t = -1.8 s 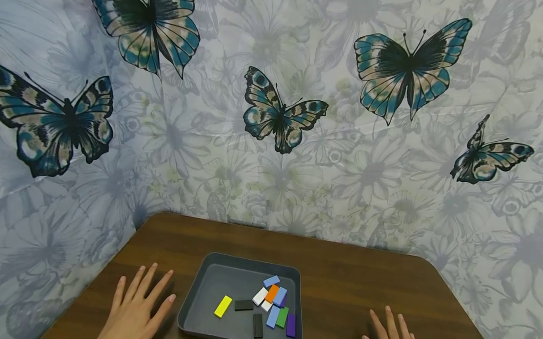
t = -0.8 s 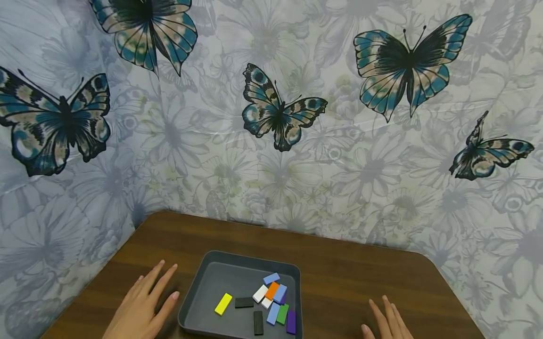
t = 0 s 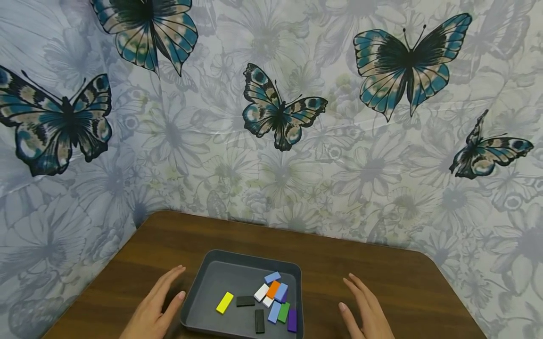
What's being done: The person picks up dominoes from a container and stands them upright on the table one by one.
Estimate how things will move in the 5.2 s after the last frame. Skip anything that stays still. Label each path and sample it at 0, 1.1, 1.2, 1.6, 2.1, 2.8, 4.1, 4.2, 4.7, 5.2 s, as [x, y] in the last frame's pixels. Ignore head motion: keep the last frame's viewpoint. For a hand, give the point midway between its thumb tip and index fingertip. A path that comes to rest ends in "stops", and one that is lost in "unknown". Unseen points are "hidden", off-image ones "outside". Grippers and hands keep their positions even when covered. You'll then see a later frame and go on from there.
left hand: [183, 281] [194, 290] [195, 291] [198, 294] [201, 297] stops
right hand: [342, 294] [286, 294] [283, 295] [278, 295] [276, 300] stops

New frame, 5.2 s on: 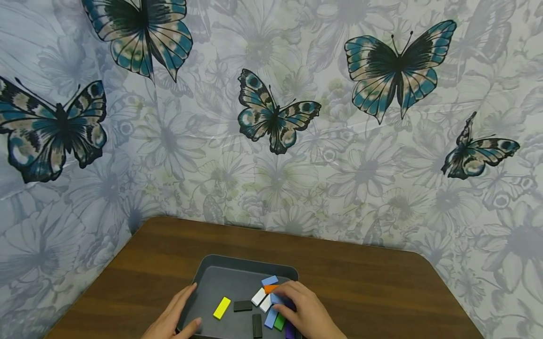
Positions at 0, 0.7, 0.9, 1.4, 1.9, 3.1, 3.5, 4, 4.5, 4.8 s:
light blue domino: [276, 299] [280, 293] [281, 291] [286, 286] [293, 282] [305, 280] [306, 281] stops
right hand: [272, 305] [276, 300] [278, 298] [283, 293] [289, 288] [302, 285] [303, 287] [303, 290] stops

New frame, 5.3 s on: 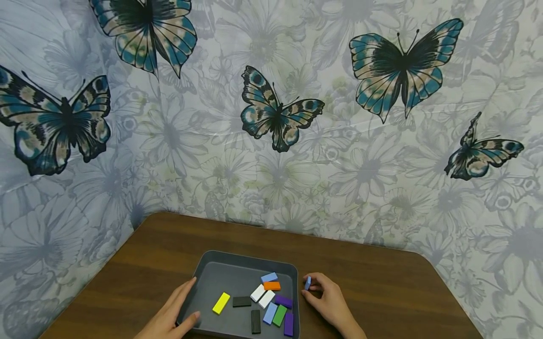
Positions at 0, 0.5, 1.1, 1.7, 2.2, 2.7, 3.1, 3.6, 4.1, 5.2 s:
right hand: [302, 289] [302, 287] [302, 284] [305, 281] [304, 274] [293, 279] [287, 284] [281, 293] [278, 296] [277, 303]

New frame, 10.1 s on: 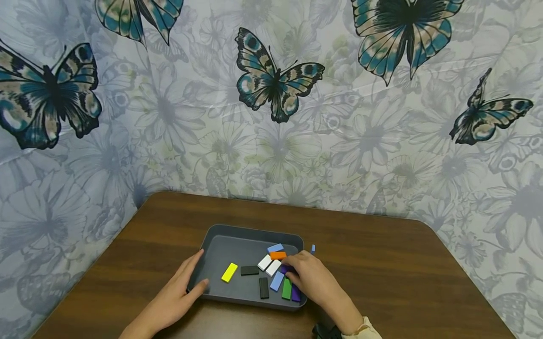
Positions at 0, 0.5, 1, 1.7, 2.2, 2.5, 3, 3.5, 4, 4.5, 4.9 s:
purple domino: [283, 269] [284, 268] [285, 266] [285, 263] [287, 260] [288, 259] [291, 256] [299, 252] [305, 247] [313, 243] [320, 241]
right hand: [283, 273] [282, 271] [282, 269] [283, 267] [285, 263] [284, 263] [288, 262] [296, 258] [303, 253] [311, 249] [319, 246]

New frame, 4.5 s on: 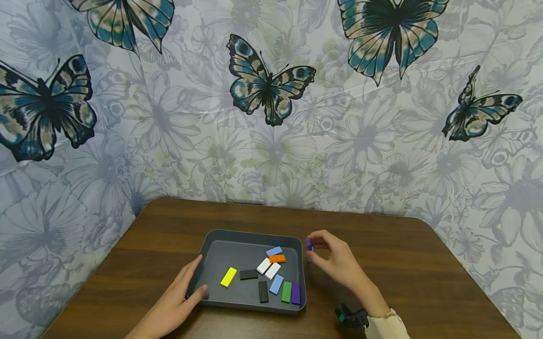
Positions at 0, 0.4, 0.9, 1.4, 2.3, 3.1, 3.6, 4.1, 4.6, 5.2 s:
purple domino: [310, 244] [316, 242] [321, 243] [322, 249] [317, 254] stops
right hand: [308, 250] [315, 247] [319, 248] [321, 254] [316, 259] [315, 258] [315, 259] [314, 258] [315, 254] [319, 245]

